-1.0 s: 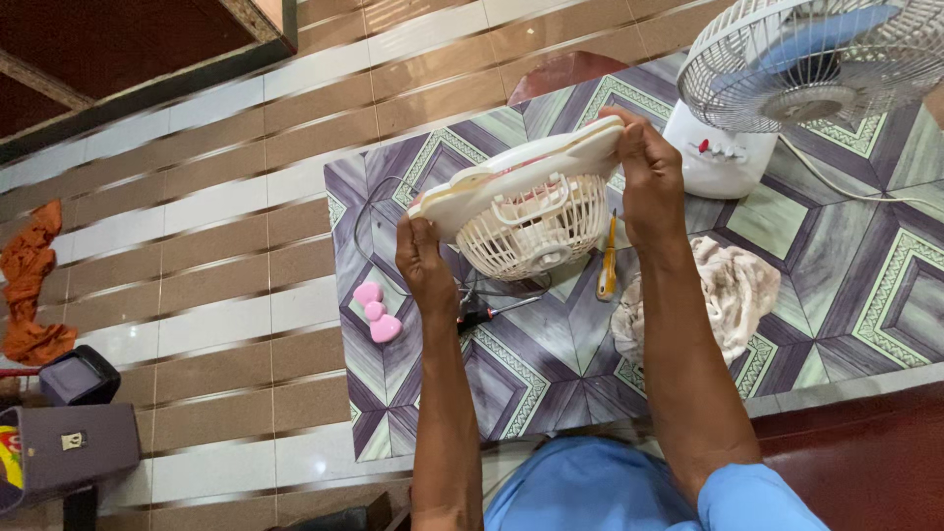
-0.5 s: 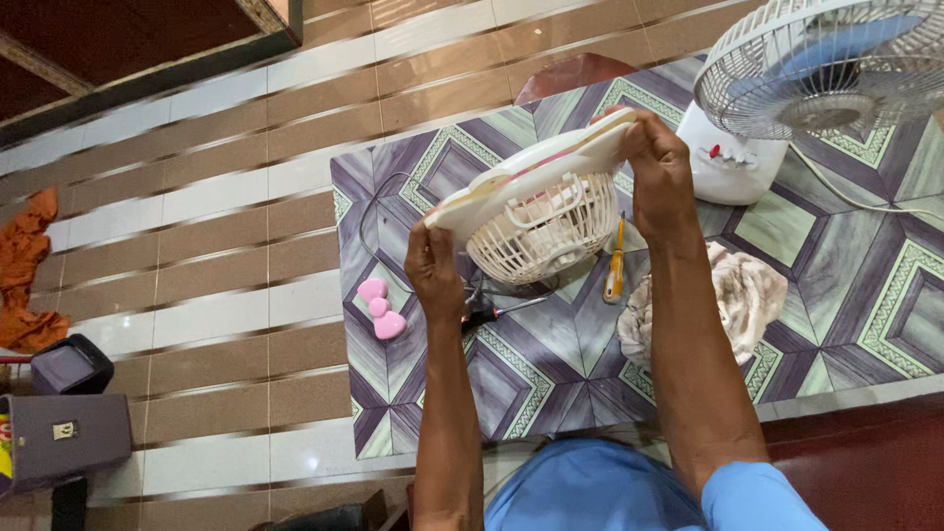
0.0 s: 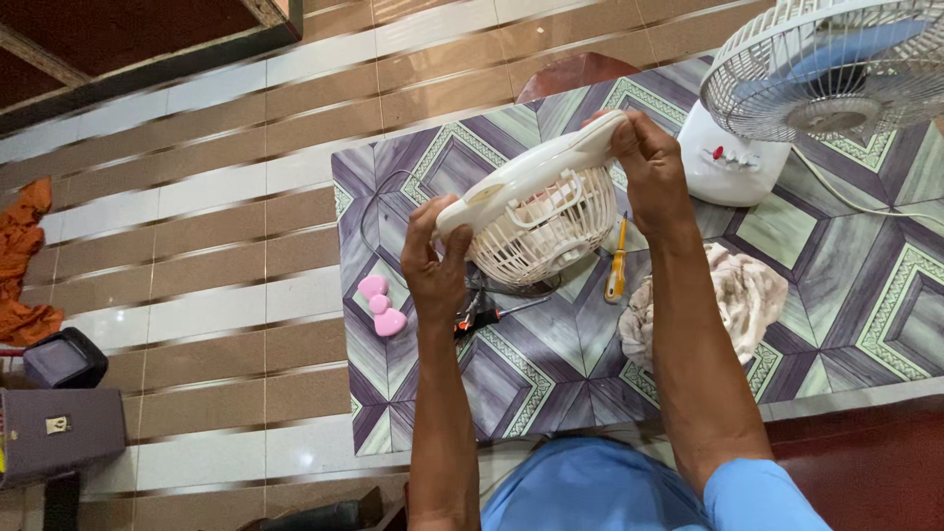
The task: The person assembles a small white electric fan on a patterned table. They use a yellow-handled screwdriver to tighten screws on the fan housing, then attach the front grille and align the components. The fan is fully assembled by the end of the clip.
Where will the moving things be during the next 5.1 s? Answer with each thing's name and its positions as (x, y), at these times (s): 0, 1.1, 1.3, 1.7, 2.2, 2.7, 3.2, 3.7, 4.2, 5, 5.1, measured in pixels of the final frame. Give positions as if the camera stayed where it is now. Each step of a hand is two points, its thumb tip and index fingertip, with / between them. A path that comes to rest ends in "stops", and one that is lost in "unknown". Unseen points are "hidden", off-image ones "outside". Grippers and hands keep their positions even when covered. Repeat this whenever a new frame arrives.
yellow-handled screwdriver: (617, 263) (617, 263) (617, 263) (613, 256) (652, 254) (627, 270) (616, 282) (566, 312) stops
left hand: (470, 226)/(451, 200) (476, 222)/(454, 210) (475, 221)/(458, 205) (473, 217)/(454, 204) (458, 226)/(416, 208) (558, 318)/(549, 312) (558, 310)/(553, 308) (481, 267)/(478, 262) (495, 271)/(485, 258) stops
right hand: (619, 122)/(592, 122) (614, 190)/(610, 175) (611, 196)/(590, 198) (604, 258)/(622, 266) (650, 244)/(641, 251) (624, 267)/(620, 275) (623, 290)/(613, 284) (582, 318)/(565, 292) stops

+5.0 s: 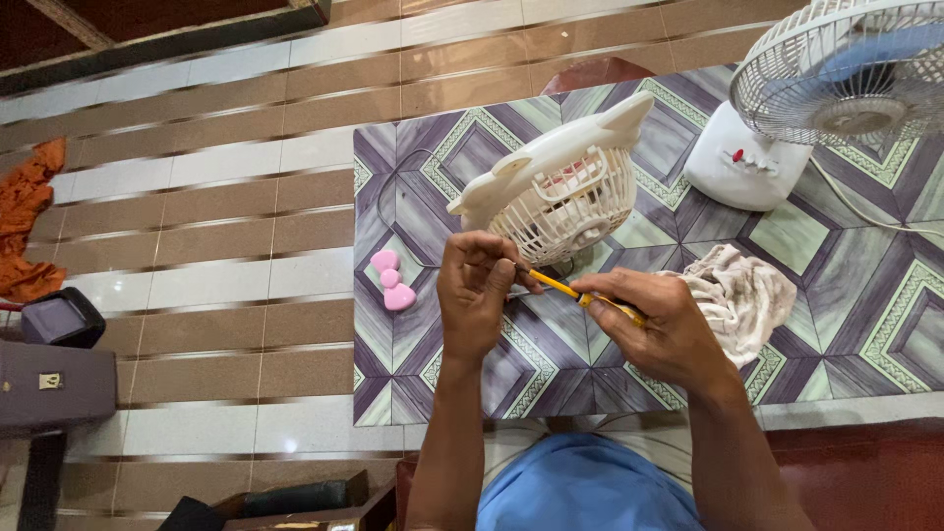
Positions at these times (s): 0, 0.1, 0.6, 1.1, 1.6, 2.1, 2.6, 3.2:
yellow-handled screwdriver: (581, 298) (581, 299) (560, 312) (554, 304) (536, 263) (523, 257) stops
left hand: (511, 261)/(498, 244) (514, 264)/(502, 244) (512, 275)/(490, 240) (504, 262)/(486, 239) (498, 208)/(470, 167) (491, 199)/(481, 175) (494, 203)/(481, 177) (496, 205)/(483, 178)
right hand: (590, 306)/(577, 284) (590, 306)/(573, 286) (567, 328)/(523, 272) (563, 316)/(518, 257) (545, 272)/(508, 210) (525, 255)/(499, 200) (504, 250)/(503, 234) (512, 231)/(511, 242)

